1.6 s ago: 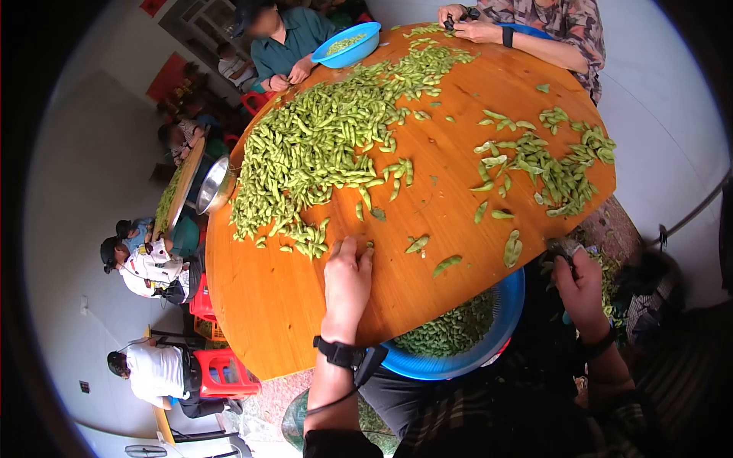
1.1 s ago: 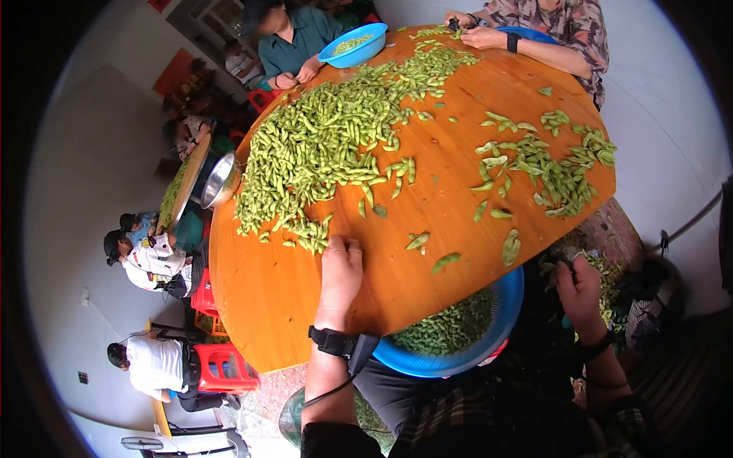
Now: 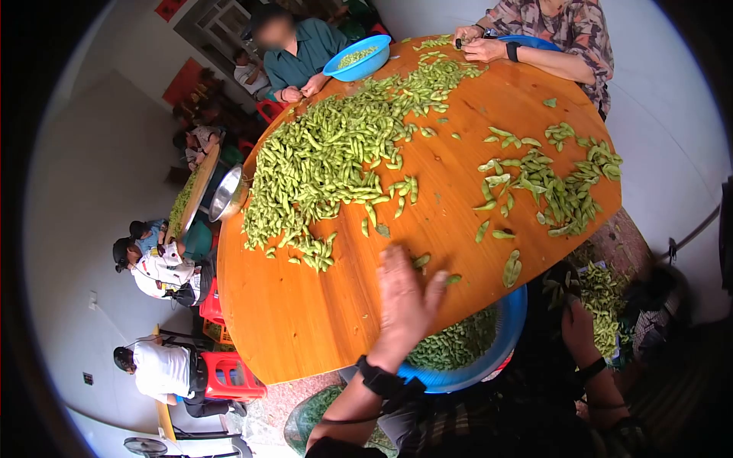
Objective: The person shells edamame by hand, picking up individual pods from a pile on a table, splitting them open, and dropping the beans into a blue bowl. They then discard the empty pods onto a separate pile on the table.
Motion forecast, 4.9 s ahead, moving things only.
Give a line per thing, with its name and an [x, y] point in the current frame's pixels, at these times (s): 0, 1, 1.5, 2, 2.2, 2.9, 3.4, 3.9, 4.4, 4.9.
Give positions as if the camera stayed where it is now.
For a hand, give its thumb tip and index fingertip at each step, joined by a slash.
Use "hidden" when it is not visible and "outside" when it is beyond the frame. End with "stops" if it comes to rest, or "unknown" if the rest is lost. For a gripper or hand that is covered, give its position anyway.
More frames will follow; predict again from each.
pile of empty edamame pods: [553, 185] [553, 185] [577, 180] [575, 183] [604, 206] hidden hidden hidden hidden hidden
small black cutter with teal strap: [567, 298] [567, 303] [558, 307] [557, 306] [557, 306] [550, 303] [553, 299] [550, 305] [439, 253] [421, 257]
edamame pod: hidden hidden hidden hidden hidden hidden [381, 220] [376, 267] [409, 248] [408, 251]
left hand: [442, 279]/[397, 248] [488, 252]/[446, 209] [585, 198]/[550, 156] [582, 145]/[565, 126] [615, 175]/[604, 152] [402, 182]/[403, 170] [394, 218]/[389, 217] [385, 278]/[382, 266] [415, 262]/[411, 238] [415, 265]/[414, 241]
right hand: [567, 309]/[570, 311] [567, 305]/[567, 298] [558, 313]/[559, 306] [556, 316]/[559, 311] [555, 314]/[556, 305] [549, 310]/[553, 309] [549, 309]/[551, 303] [550, 316]/[546, 302] [440, 264]/[435, 265] [424, 266]/[414, 269]

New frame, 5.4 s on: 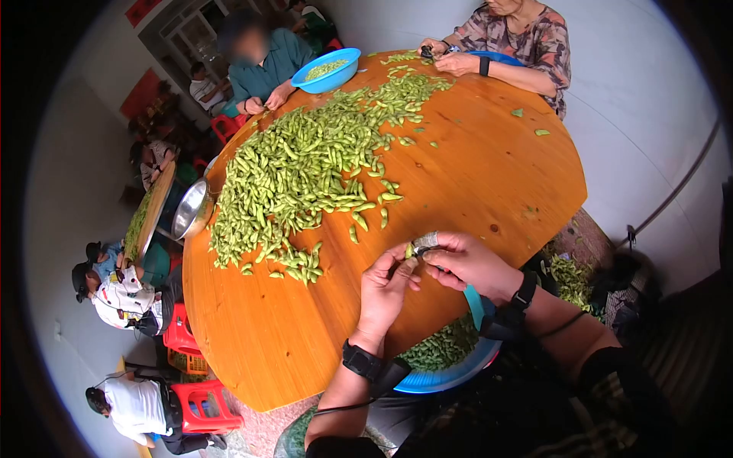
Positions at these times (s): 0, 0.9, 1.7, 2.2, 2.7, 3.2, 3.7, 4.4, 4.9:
small black cutter with teal strap: [426, 251] [426, 253] [423, 255] [432, 248] [420, 256] [421, 250] [442, 260] [486, 215] [488, 220]
edamame pod: [410, 251] [399, 249] [407, 255] [413, 258] [401, 258] [403, 259] [420, 267] [467, 208] [464, 213]
left hand: [412, 261]/[413, 244] [404, 254]/[406, 245] [412, 265]/[411, 243] [406, 253]/[417, 237] [394, 254]/[407, 243] [396, 258]/[410, 262] [412, 268]/[424, 266] [419, 333]/[436, 318] [447, 374]/[446, 374]
right hand: [427, 256]/[420, 261] [425, 261]/[419, 264] [420, 263]/[412, 265] [428, 255]/[421, 260] [414, 264]/[406, 261] [419, 257]/[411, 258] [439, 268]/[429, 269] [482, 210]/[471, 207] [485, 213]/[474, 209]

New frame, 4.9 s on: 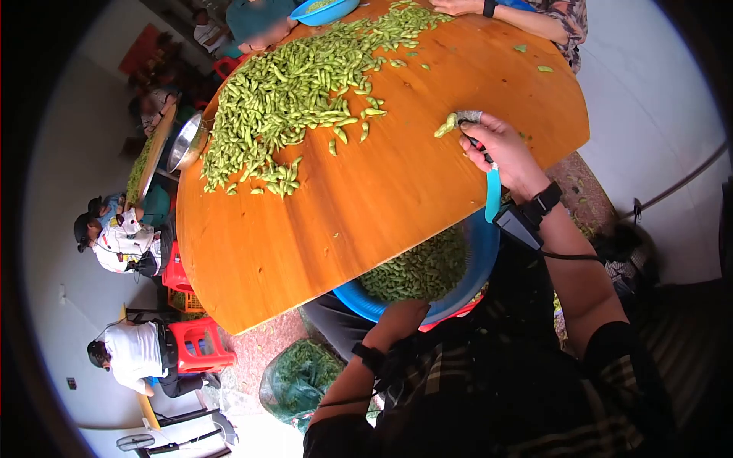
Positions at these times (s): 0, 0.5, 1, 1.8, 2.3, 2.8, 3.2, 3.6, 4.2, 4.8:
small black cutter with teal strap: [471, 135] [476, 114] [465, 132] [409, 157] [413, 157] [407, 161] [409, 158] [402, 161] [411, 150] [411, 157]
edamame pod: [364, 132] [364, 132] [375, 134] [391, 157] [390, 155] [382, 162] [387, 159] [383, 162] [394, 155] [394, 158]
left hand: [425, 308]/[424, 309] [422, 256]/[420, 259] [381, 139]/[373, 140] [396, 168]/[395, 148] [381, 153]/[394, 142] [391, 160]/[389, 157] [391, 150]/[390, 151] [378, 160]/[377, 156] [386, 157]/[393, 148] [390, 155]/[391, 148]
right hand: [467, 126]/[456, 122] [474, 109]/[468, 113] [464, 134]/[452, 133] [405, 165]/[401, 172] [411, 154]/[401, 157] [402, 168]/[394, 169] [401, 165]/[397, 166] [397, 170]/[392, 170] [407, 153]/[398, 152] [411, 165]/[404, 163]

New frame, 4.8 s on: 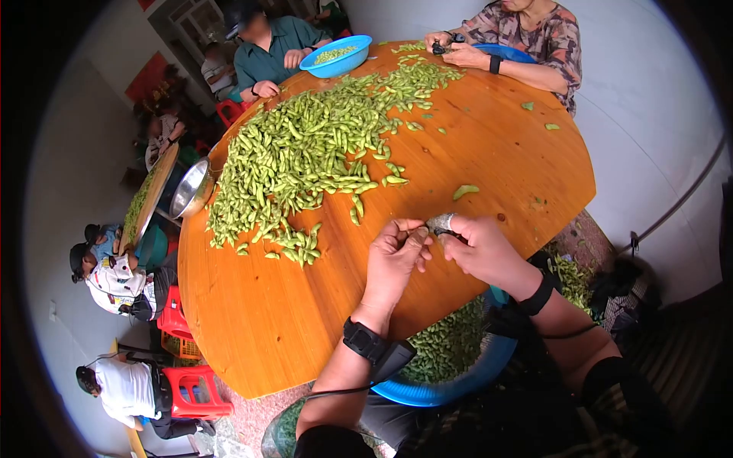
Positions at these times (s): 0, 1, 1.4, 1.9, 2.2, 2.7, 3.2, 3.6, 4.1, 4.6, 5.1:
left hand: [423, 230]/[422, 222] [410, 226]/[417, 223] [415, 226]/[421, 224] [412, 225]/[420, 228] [413, 226]/[422, 232] [426, 230]/[429, 222] [428, 234]/[419, 210] [429, 235]/[427, 217] [431, 246]/[429, 224] [439, 245]/[439, 226] [434, 250]/[437, 230]
right hand: [444, 241]/[437, 238] [433, 249]/[434, 246] [434, 240]/[433, 238] [431, 250]/[437, 244] [434, 246]/[436, 242] [445, 234]/[436, 233] [446, 236]/[442, 242] [446, 237]/[437, 241] [443, 246]/[438, 246] [453, 246]/[447, 251] [447, 245]/[439, 246]

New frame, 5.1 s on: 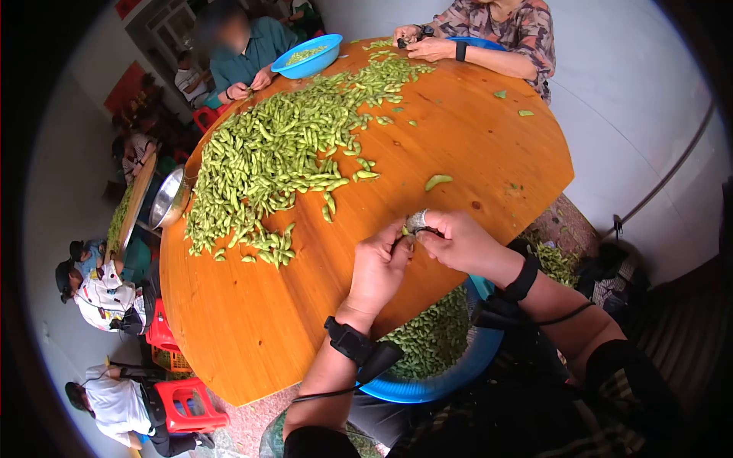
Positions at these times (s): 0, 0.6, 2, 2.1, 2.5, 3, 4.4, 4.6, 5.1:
small black cutter with teal strap: [426, 230] [433, 225] [430, 217] [432, 219] [433, 211] [457, 201] [421, 226] [421, 223] [415, 228]
edamame pod: [408, 230] [408, 224] [409, 224] [413, 224] [412, 222] [438, 212] [459, 207] stops
left hand: [408, 243]/[409, 222] [409, 233]/[412, 216] [399, 226]/[405, 222] [407, 229]/[414, 228] [390, 226]/[400, 223] [394, 229]/[405, 221] [404, 223]/[404, 213] [402, 219]/[403, 208] [403, 234]/[398, 211]
right hand: [421, 236]/[412, 238] [427, 232]/[420, 232] [416, 227]/[433, 230] [420, 227]/[439, 228] [420, 225]/[434, 227] [447, 213]/[457, 219] [420, 238]/[425, 238] [418, 235]/[422, 236] [418, 238]/[421, 246]

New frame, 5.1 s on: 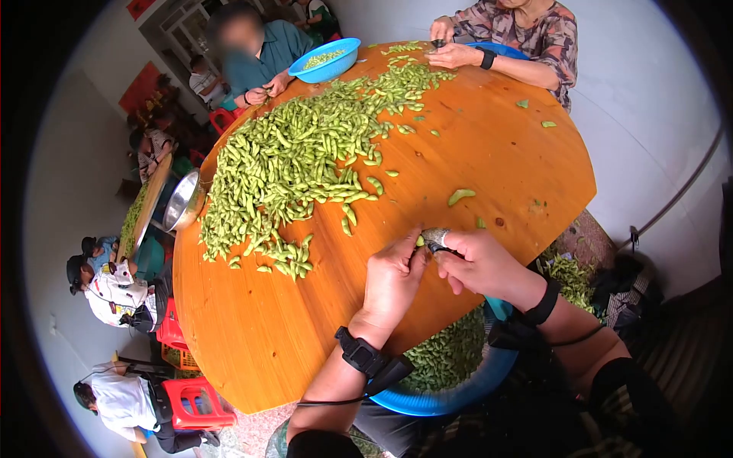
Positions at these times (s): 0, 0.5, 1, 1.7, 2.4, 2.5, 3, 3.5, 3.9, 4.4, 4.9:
small black cutter with teal strap: [438, 246] [446, 235] [448, 250] [510, 195] [446, 237] [444, 241] [439, 239] [444, 244] [438, 237] [446, 236] [507, 206]
edamame pod: [420, 240] [425, 237] [423, 250] [483, 203] [483, 203] [483, 203] [483, 203] [483, 203] [483, 203] [483, 203] hidden
edamame pod: hidden hidden hidden hidden [421, 238] [424, 238] [421, 238] [414, 239] [413, 236] [424, 237] [486, 204]
edamame pod: hidden hidden hidden [340, 200] [432, 297] stops
left hand: [425, 252]/[420, 228] [427, 243]/[431, 229] [410, 249]/[414, 242] [355, 209]/[356, 196] [419, 245]/[421, 228] [425, 248]/[425, 228] [425, 253]/[426, 228] [417, 242]/[426, 227] [410, 238]/[426, 239] [399, 248]/[413, 247] [448, 358]/[453, 341]
right hand: [441, 257]/[443, 266] [450, 244]/[439, 244] [446, 261]/[435, 259] [511, 200]/[512, 208] [450, 247]/[443, 253] [448, 250]/[441, 257] [441, 248]/[432, 250] [439, 253]/[426, 250] [433, 247]/[424, 246] [442, 248]/[430, 243] [506, 213]/[499, 217]

